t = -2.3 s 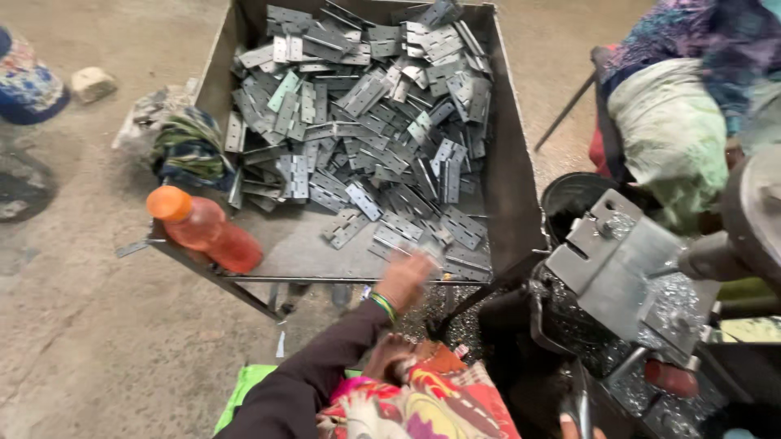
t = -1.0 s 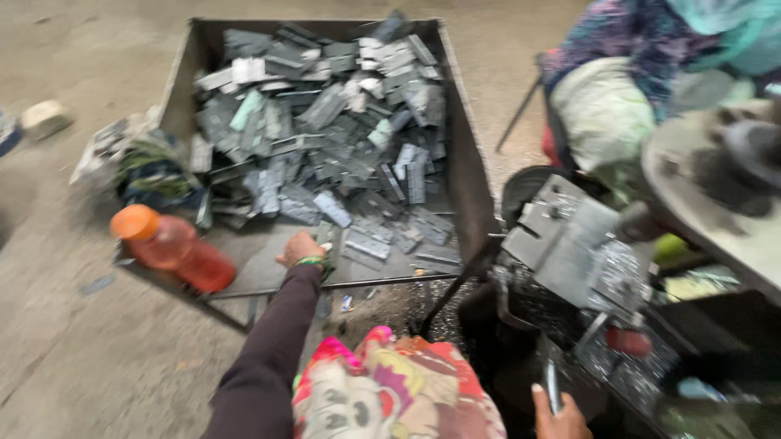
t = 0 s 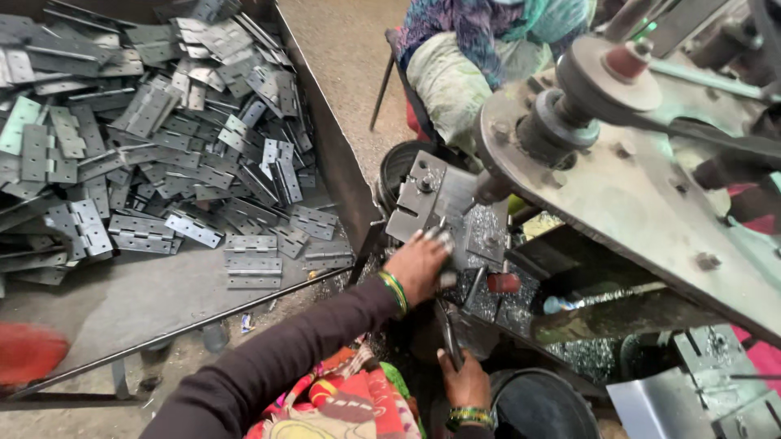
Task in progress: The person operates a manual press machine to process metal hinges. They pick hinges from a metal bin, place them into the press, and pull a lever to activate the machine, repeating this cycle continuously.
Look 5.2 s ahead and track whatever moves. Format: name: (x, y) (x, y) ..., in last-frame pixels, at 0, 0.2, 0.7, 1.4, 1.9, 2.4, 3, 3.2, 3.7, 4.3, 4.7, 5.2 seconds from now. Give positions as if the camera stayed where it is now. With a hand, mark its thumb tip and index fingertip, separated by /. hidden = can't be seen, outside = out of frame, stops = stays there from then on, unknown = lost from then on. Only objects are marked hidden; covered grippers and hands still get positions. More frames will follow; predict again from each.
steel butt hinge: (444, 244) (434, 232) (450, 231) (451, 231) (449, 231) (451, 225) (450, 220) (453, 218) (451, 211) (452, 208) (455, 205) (458, 194)
left hand: (444, 273)/(448, 241) (430, 267)/(432, 235) (448, 266)/(446, 226) (439, 258)/(444, 233) (436, 264)/(438, 233) (434, 253)/(438, 234) (436, 250)/(438, 234) (434, 250)/(439, 233) (435, 233)/(438, 222) (432, 233)/(437, 224) (442, 228)/(442, 224) (446, 213)/(448, 205)
right hand: (440, 353)/(453, 357) (440, 349)/(461, 348) (434, 353)/(449, 362) (432, 344)/(449, 350) (435, 345)/(453, 354) (442, 343)/(459, 345) (446, 341)/(464, 342) (436, 348)/(457, 358) (445, 344)/(459, 348) (447, 342)/(462, 346) (429, 347)/(451, 360) (431, 348)/(452, 360)

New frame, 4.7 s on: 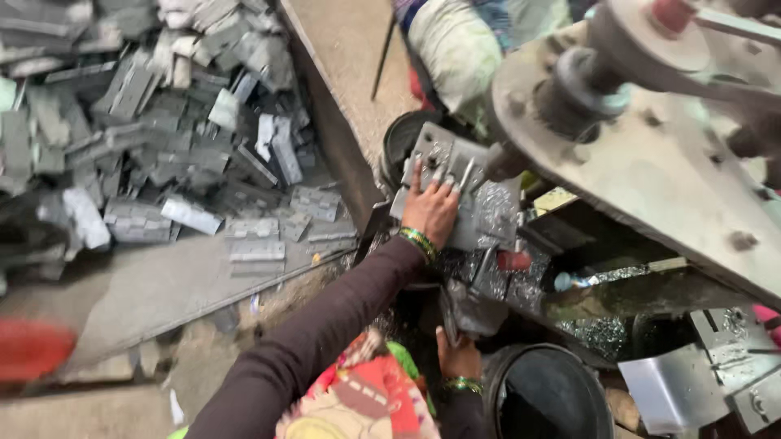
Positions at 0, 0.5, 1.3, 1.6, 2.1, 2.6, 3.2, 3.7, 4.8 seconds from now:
steel butt hinge: (464, 180) (466, 168) (457, 232) (470, 208) (455, 211) (459, 204) (458, 209) (457, 208) (458, 201)
left hand: (450, 205)/(450, 201) (454, 189)/(456, 180) (436, 243)/(448, 230) (463, 220)/(461, 202) (460, 240)/(456, 205) (453, 242)/(451, 209) (447, 236)/(448, 214) (450, 242)/(448, 213) (446, 225)/(447, 207)

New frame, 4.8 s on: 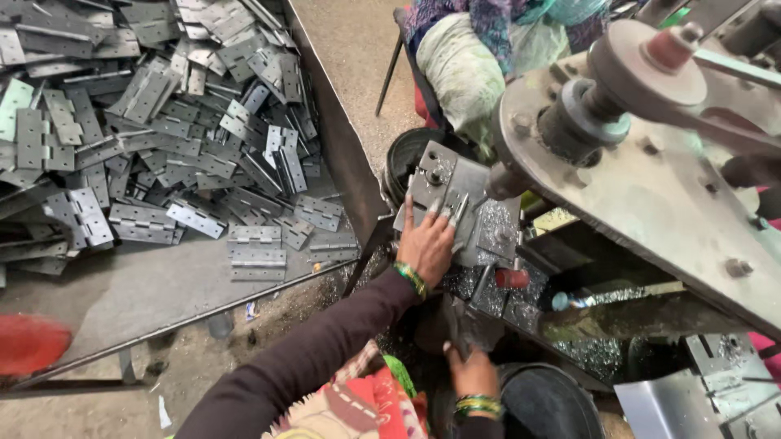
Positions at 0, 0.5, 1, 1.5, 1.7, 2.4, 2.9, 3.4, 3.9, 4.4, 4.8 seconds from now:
steel butt hinge: (458, 219) (461, 211) (464, 196) (463, 199) (464, 198) (463, 198) (468, 186) (467, 186) hidden hidden hidden
metal press lever handle: (458, 333) (447, 338) (452, 336) (457, 336) (446, 336) (445, 341) (445, 343) (461, 340) (465, 336) stops
left hand: (445, 243)/(447, 225) (448, 234)/(453, 219) (450, 227)/(453, 207) (448, 228)/(452, 211) (447, 229)/(452, 213) (448, 226)/(450, 214) (459, 211)/(462, 199) (451, 220)/(454, 205) (363, 277)/(378, 261) (254, 265)/(238, 234) (259, 273)/(240, 248)

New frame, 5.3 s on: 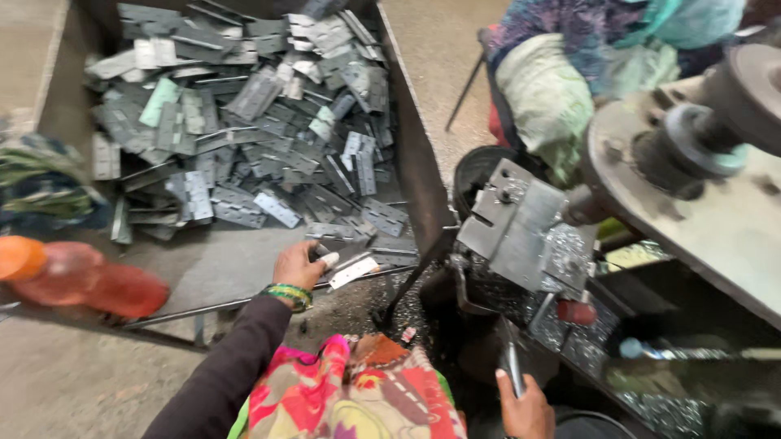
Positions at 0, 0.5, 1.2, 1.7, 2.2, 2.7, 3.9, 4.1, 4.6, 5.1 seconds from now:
steel butt hinge: (348, 265) (493, 256) (507, 252) (503, 253) (508, 255) (530, 250) (531, 251) (533, 249) (527, 244) (528, 243)
left hand: (330, 260)/(324, 247) (463, 264)/(461, 254) (475, 271)/(475, 268) (484, 278)/(486, 274) (504, 289)/(502, 247) (514, 284)/(516, 252) (511, 287)/(519, 252) (512, 288)/(519, 252) (505, 277)/(512, 248) (505, 270)/(512, 251)

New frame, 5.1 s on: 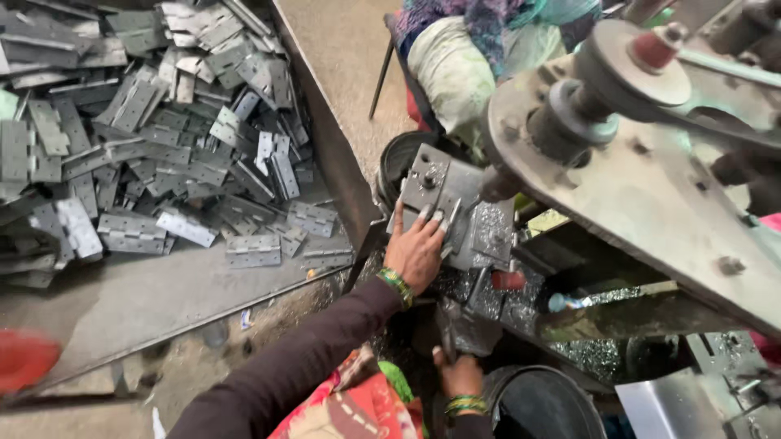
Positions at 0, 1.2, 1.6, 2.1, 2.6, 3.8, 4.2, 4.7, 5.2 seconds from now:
steel butt hinge: (449, 224) (458, 203) (461, 191) (458, 191) (458, 252) (453, 222) stops
left hand: (436, 252)/(439, 232) (441, 226)/(448, 209) (448, 215)/(451, 203) (447, 231)/(451, 196) (449, 273)/(460, 259) (453, 257)/(447, 219) (442, 261)/(444, 234) (443, 258)/(444, 234) (436, 256)/(441, 234)

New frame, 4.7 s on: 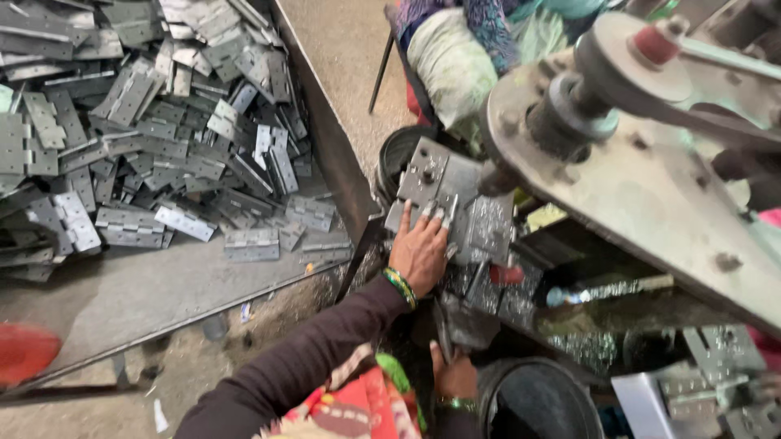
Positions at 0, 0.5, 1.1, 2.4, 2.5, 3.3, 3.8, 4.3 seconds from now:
left hand: (441, 254)/(442, 229) (434, 252)/(439, 230) (437, 237)/(441, 221) (438, 235)/(444, 217) (439, 235)/(444, 217) (437, 235)/(441, 220) (436, 234)/(440, 217) (437, 228)/(442, 213)

